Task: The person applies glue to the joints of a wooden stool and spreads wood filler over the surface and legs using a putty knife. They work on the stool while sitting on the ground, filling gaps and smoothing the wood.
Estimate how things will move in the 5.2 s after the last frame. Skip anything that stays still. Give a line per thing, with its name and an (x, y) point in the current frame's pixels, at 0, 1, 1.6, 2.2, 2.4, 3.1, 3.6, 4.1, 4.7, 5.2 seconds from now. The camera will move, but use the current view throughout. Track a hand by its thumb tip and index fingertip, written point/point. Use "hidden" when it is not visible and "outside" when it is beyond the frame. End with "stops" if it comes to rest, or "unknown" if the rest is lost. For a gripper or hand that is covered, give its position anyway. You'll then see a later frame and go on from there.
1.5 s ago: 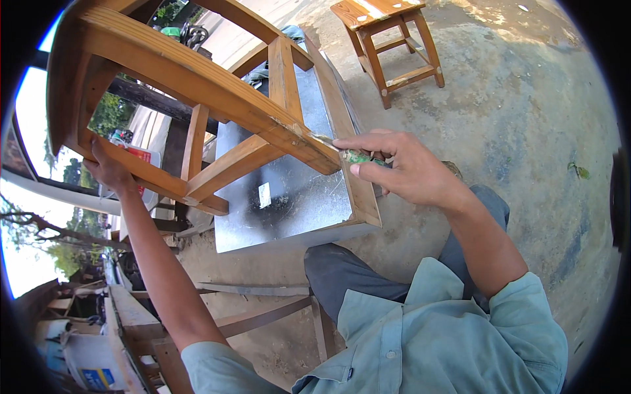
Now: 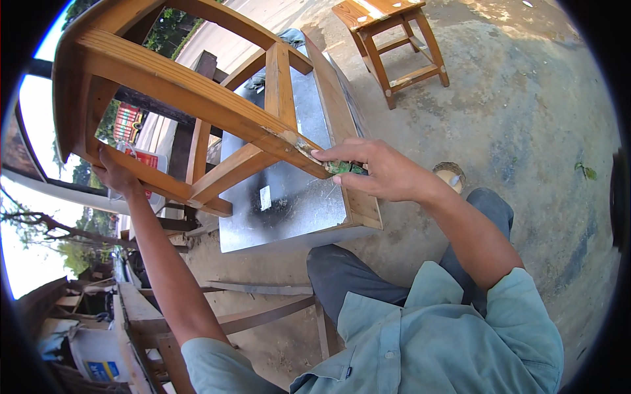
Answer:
green-handled putty knife: (337, 165) (445, 45) (29, 250) (64, 334) (79, 340) (85, 344) (98, 346) (74, 338) hidden (36, 315)
large varnished wooden stool: (182, 108) (157, 77) stops
wood filler bucket with blue label: (99, 357) (99, 357) (101, 355) (102, 351) (101, 353) (111, 360) (111, 360) (109, 359) (116, 362) (89, 361)
left hand: (101, 147)/(101, 151) (130, 178)/(119, 183) (94, 371)/(97, 370) (97, 377)/(93, 371) (92, 377)/(89, 373) (100, 391)/(96, 386) (98, 390)/(91, 385) (96, 387)/(87, 383) (101, 387)/(102, 385) (40, 258)/(32, 247)
right hand: (339, 180)/(317, 154) (397, 8)/(393, 5) (24, 256)/(28, 246) (60, 333)/(59, 325) (75, 339)/(75, 333) (90, 364)/(92, 362) (103, 365)/(105, 363) (88, 361)/(92, 357) unknown

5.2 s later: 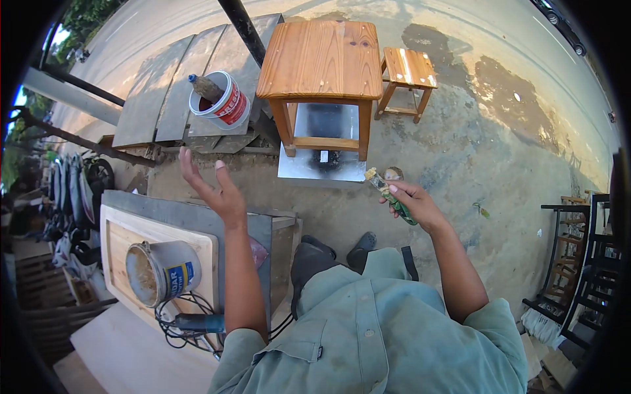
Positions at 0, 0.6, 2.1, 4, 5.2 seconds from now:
green-handled putty knife: (390, 196) (402, 203) (421, 139) (411, 127) (386, 97)
left hand: (217, 168)/(187, 155) (295, 147)/(281, 132) (345, 107)/(353, 85) (279, 94)/(264, 83) (271, 96)/(269, 83)
right hand: (390, 188)/(380, 184) (402, 196)/(394, 192) (422, 129)/(418, 127) (413, 117)/(407, 117) (387, 94)/(384, 91)

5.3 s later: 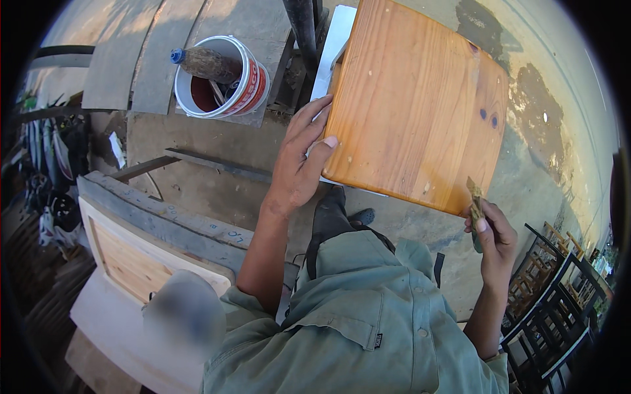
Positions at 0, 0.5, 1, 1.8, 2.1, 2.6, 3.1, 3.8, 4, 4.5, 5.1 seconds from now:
green-handled putty knife: (477, 214) (386, 169) (378, 179) (369, 166) (368, 163) (398, 179) (427, 212) (439, 260) (449, 233) (445, 209) (449, 200)
large varnished wooden stool: (414, 113) (401, 102) (401, 100) (400, 97) (400, 94) (407, 100) (414, 102) (397, 127) (396, 120) (386, 127) (386, 125)
left hand: (329, 137)/(330, 106) (317, 110)/(350, 105) (322, 111)/(356, 108) (325, 111)/(355, 110) (323, 109)/(355, 108) (318, 110)/(352, 107) (316, 109)/(349, 107) (290, 117)/(311, 81) (281, 109)/(299, 71) (298, 109)/(343, 92) (295, 97)/(350, 81)
right hand: (475, 220)/(473, 197) (403, 195)/(385, 167) (392, 208)/(382, 181) (383, 193)/(383, 176) (390, 190)/(387, 172) (414, 207)/(406, 184) (443, 237)/(437, 216) (441, 259)/(434, 245) (449, 233)/(449, 218) (441, 206)/(455, 204) (444, 200)/(459, 194)

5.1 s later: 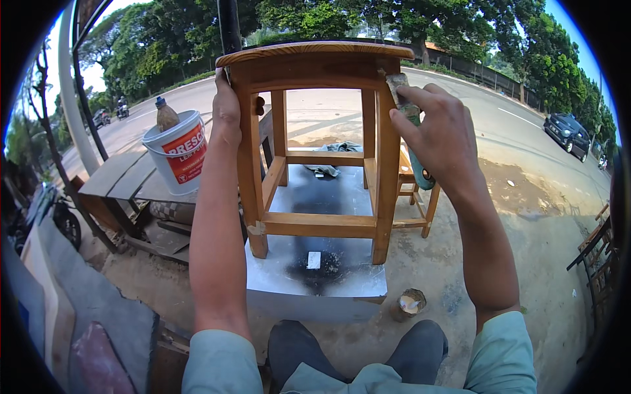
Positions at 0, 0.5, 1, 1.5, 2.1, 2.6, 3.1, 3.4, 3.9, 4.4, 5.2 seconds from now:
green-handled putty knife: (409, 118) (392, 107) (382, 111) (379, 125) (320, 160) (356, 273) (392, 259) (392, 249) (388, 247) (389, 253) (394, 242)
large varnished wooden stool: (315, 148) (318, 143) (320, 144) (318, 146) (317, 149) (319, 157) (319, 167) (320, 169) (320, 181) (318, 185) (319, 177)
left hand: (216, 69)/(258, 80) (219, 70)/(261, 82) (219, 71)/(260, 80) (216, 70)/(262, 77) (227, 66)/(265, 76) (234, 60)/(262, 74) (226, 65)/(254, 72) (224, 64)/(248, 70) (220, 58)/(256, 73) (221, 59)/(254, 70) (223, 62)/(249, 64)
right hand: (398, 111)/(403, 94) (380, 102)/(388, 88) (369, 103)/(381, 86) (365, 117)/(375, 108) (311, 163)/(316, 150) (356, 282)/(350, 266) (391, 267)/(388, 250) (393, 256)/(385, 241) (383, 260)/(385, 243) (386, 264)/(385, 247) (393, 263)/(392, 247)

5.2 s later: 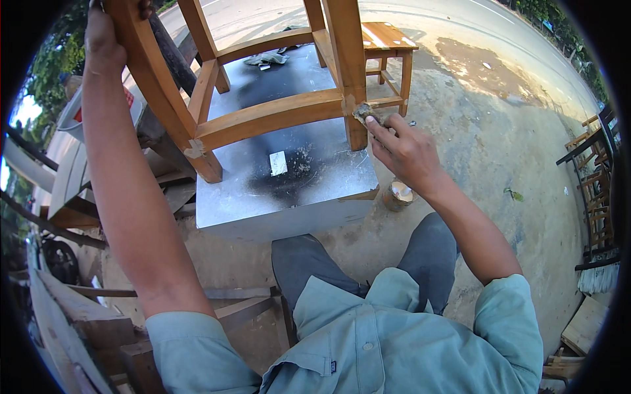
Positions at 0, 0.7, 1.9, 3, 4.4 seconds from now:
green-handled putty knife: (373, 120) (400, 145) (329, 59) (331, 54) (331, 53)
large varnished wooden stool: (258, 64) (231, 36) (212, 36) (167, 67) (156, 82)
left hand: outside (94, 8)/(127, 5) (86, 14)/(109, 16) (56, 46)/(81, 37) (63, 35)/(78, 37)
right hand: (378, 148)/(372, 126) (396, 151)/(392, 129) (329, 60)/(323, 51) (340, 65)/(331, 53) (343, 68)/(335, 55)

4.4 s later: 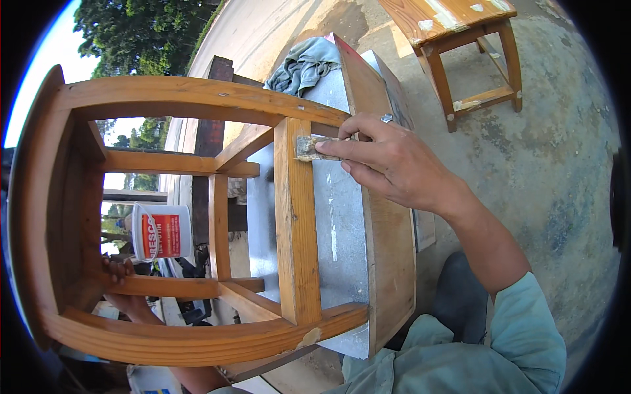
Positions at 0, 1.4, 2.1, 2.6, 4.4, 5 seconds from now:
green-handled putty knife: (323, 149) (339, 146) (355, 157) (347, 214) (350, 119) (332, 116)
large varnished wooden stool: (182, 217) (177, 206) (177, 201) (176, 200) (177, 191) (174, 195)
right hand: (356, 166)/(331, 150) (335, 153)/(322, 131) (323, 153)/(319, 133) (354, 228)/(327, 206) (347, 136)/(333, 115) (339, 125)/(321, 107)

